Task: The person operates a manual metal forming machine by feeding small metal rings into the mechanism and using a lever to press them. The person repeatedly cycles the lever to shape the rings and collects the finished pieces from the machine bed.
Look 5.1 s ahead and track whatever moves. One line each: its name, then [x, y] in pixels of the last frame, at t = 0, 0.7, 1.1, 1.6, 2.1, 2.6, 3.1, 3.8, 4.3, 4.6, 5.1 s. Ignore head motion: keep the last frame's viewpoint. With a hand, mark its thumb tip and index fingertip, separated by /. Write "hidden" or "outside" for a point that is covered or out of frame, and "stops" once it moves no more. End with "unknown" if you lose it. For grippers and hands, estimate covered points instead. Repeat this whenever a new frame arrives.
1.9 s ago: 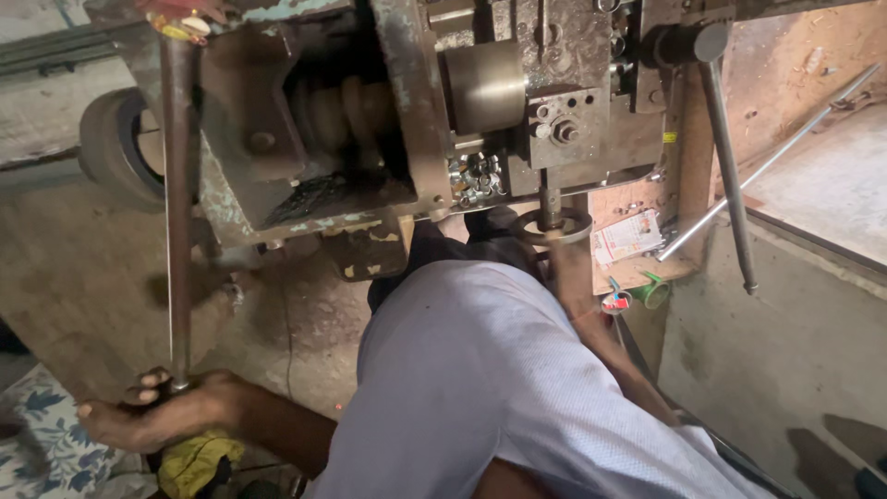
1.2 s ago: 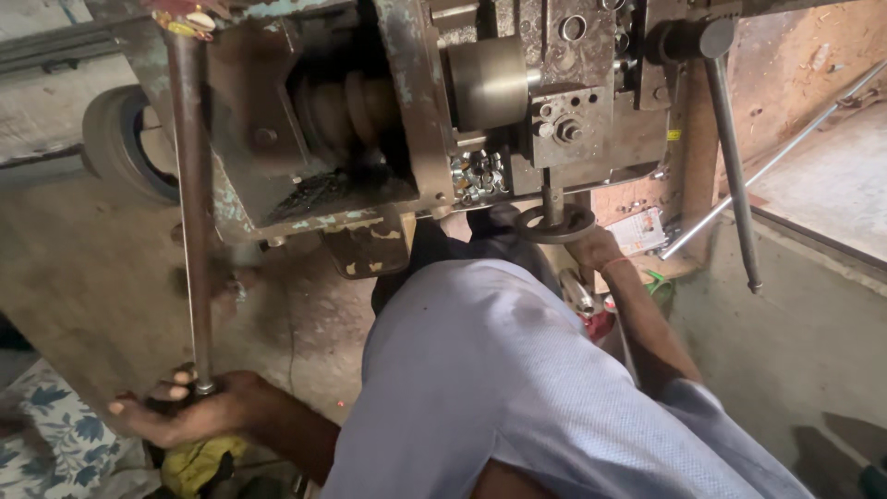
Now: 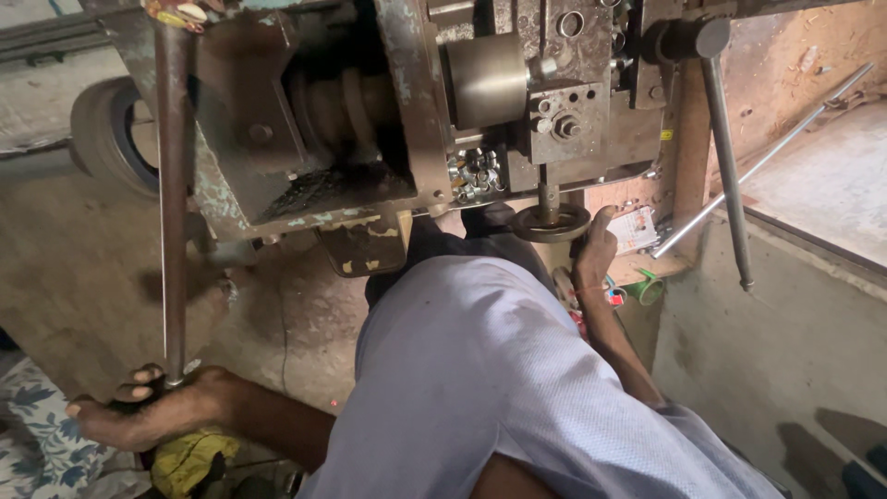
long steel lever: [173, 202] [199, 215] [195, 223] [179, 213] [170, 207] [163, 203] [185, 206] [169, 209] [166, 208] [165, 201] [178, 200]
left hand: [86, 426]/[98, 384] [86, 407]/[105, 386] [163, 388]/[96, 423] [85, 443]/[96, 396] [70, 440]/[99, 404] [62, 435]/[87, 400] [159, 385]/[102, 425] [65, 439]/[95, 400] [66, 443]/[103, 407] [69, 439]/[93, 401] [114, 415]/[119, 402]
right hand: [609, 207]/[574, 231] [534, 261]/[530, 257] [522, 235]/[520, 223] [532, 238]/[525, 240] [611, 211]/[568, 224] [529, 227]/[530, 220] [551, 231]/[534, 223] [547, 233]/[537, 230] [609, 210]/[577, 243] [509, 236]/[513, 226] [522, 239]/[522, 229]

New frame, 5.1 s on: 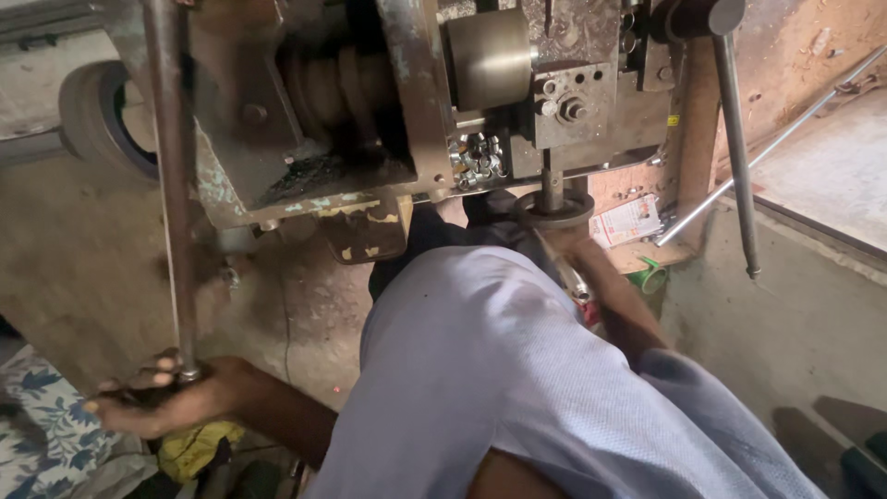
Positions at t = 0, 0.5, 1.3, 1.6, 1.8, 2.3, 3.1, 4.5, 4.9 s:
long steel lever: [175, 186] [172, 190] [161, 190] [163, 193] [156, 191] [170, 187] [165, 184] [172, 187] [161, 188]
left hand: [117, 402]/[121, 389] [74, 422]/[110, 391] [67, 425]/[102, 392] [68, 426]/[104, 391] [68, 426]/[90, 393] [87, 425]/[104, 398] [69, 417]/[97, 382] [100, 416]/[91, 388] [70, 426]/[99, 387]
right hand: [526, 224]/[525, 214] [579, 223]/[569, 207] [613, 189]/[578, 224] [511, 225]/[518, 213] [565, 212]/[560, 206] [537, 212]/[534, 204] [604, 198]/[567, 198] [542, 213]/[532, 206] [531, 217]/[540, 203]

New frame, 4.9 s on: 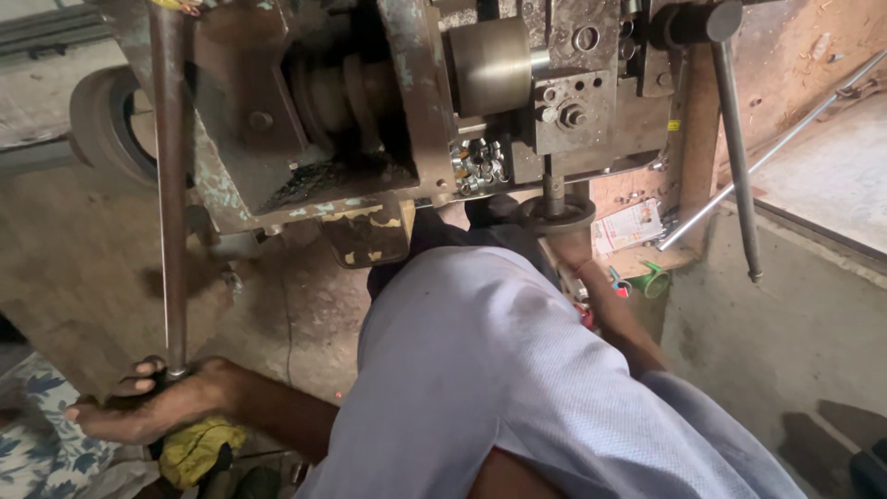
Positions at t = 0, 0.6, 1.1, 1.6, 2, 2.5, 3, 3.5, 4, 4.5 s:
left hand: [79, 426]/[107, 387] [77, 425]/[102, 391] [86, 425]/[106, 389] [103, 419]/[120, 387] [78, 424]/[103, 383] [77, 424]/[96, 385] [80, 416]/[109, 384] [99, 421]/[84, 399] [72, 426]/[99, 388] [79, 425]/[110, 389]
right hand: [536, 223]/[545, 208] [617, 198]/[579, 222] [537, 207]/[541, 196] [541, 213]/[537, 207] [569, 227]/[562, 208] [614, 202]/[569, 208] [549, 228]/[551, 213] [530, 250]/[521, 247] [546, 242]/[539, 235] [595, 214]/[565, 227]

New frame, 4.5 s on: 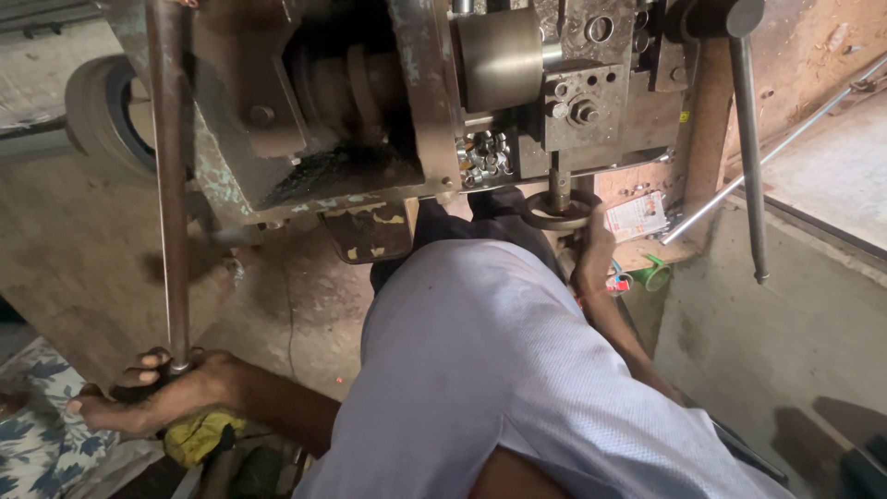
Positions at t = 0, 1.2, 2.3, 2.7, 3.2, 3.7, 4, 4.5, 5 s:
long steel lever: [172, 183] [175, 176] [172, 179] [176, 178] [168, 187] [173, 186] [171, 185] [176, 183] [183, 200]
left hand: [77, 414]/[108, 379] [95, 404]/[99, 382] [81, 409]/[112, 375] [90, 409]/[100, 371] [85, 412]/[86, 382] [81, 420]/[93, 378] [75, 414]/[99, 375] [85, 412]/[99, 371] [87, 409]/[110, 376]
right hand: [598, 208]/[568, 220] [521, 226]/[520, 215] [622, 195]/[581, 200] [575, 210]/[566, 223] [536, 238]/[536, 237] [537, 232]/[524, 222] [529, 221]/[530, 216] [623, 197]/[584, 215] [518, 220]/[530, 215]

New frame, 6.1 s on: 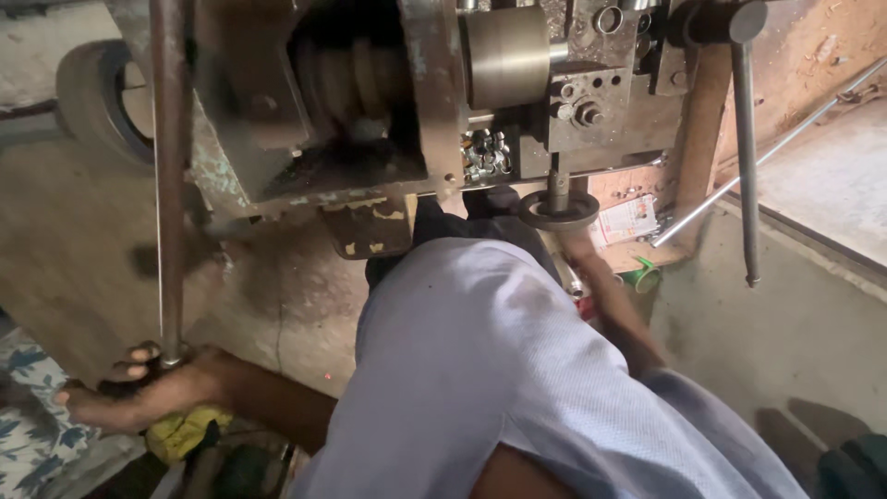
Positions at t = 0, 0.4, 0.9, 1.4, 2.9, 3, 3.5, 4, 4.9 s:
long steel lever: [169, 177] [170, 181] [171, 176] [152, 171] [149, 171] [154, 169] stops
right hand: [548, 219]/[546, 206] [615, 203]/[574, 203] [541, 228]/[545, 210] [518, 235]/[517, 233] [612, 200]/[571, 223] [553, 228]/[541, 227] [522, 239]/[531, 228] [534, 235]/[529, 228] [620, 192]/[580, 216]

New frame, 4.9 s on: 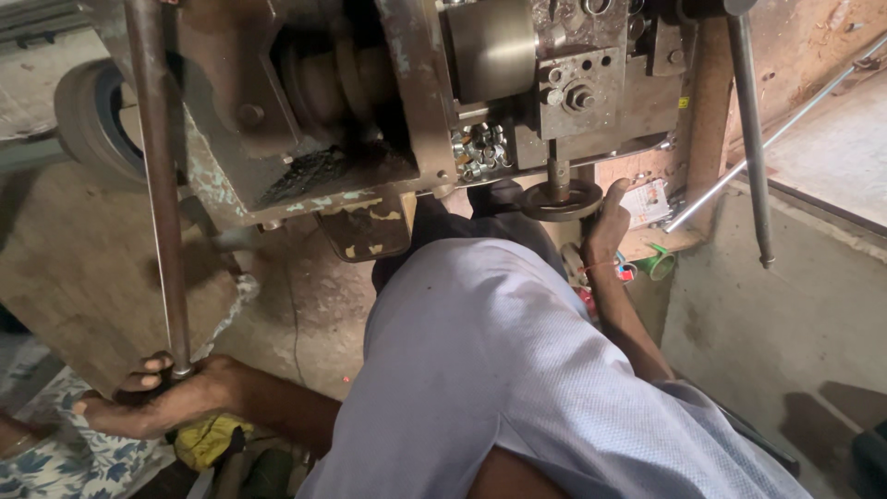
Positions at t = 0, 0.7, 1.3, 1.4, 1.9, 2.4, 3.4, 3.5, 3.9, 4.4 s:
right hand: [625, 179]/[585, 206] [541, 235]/[540, 230] [573, 219]/[564, 206] [560, 207]/[559, 196] [621, 187]/[580, 194] [528, 214]/[538, 203] [571, 219]/[559, 214] [578, 200]/[571, 188] [605, 199]/[571, 196] [614, 185]/[591, 204]

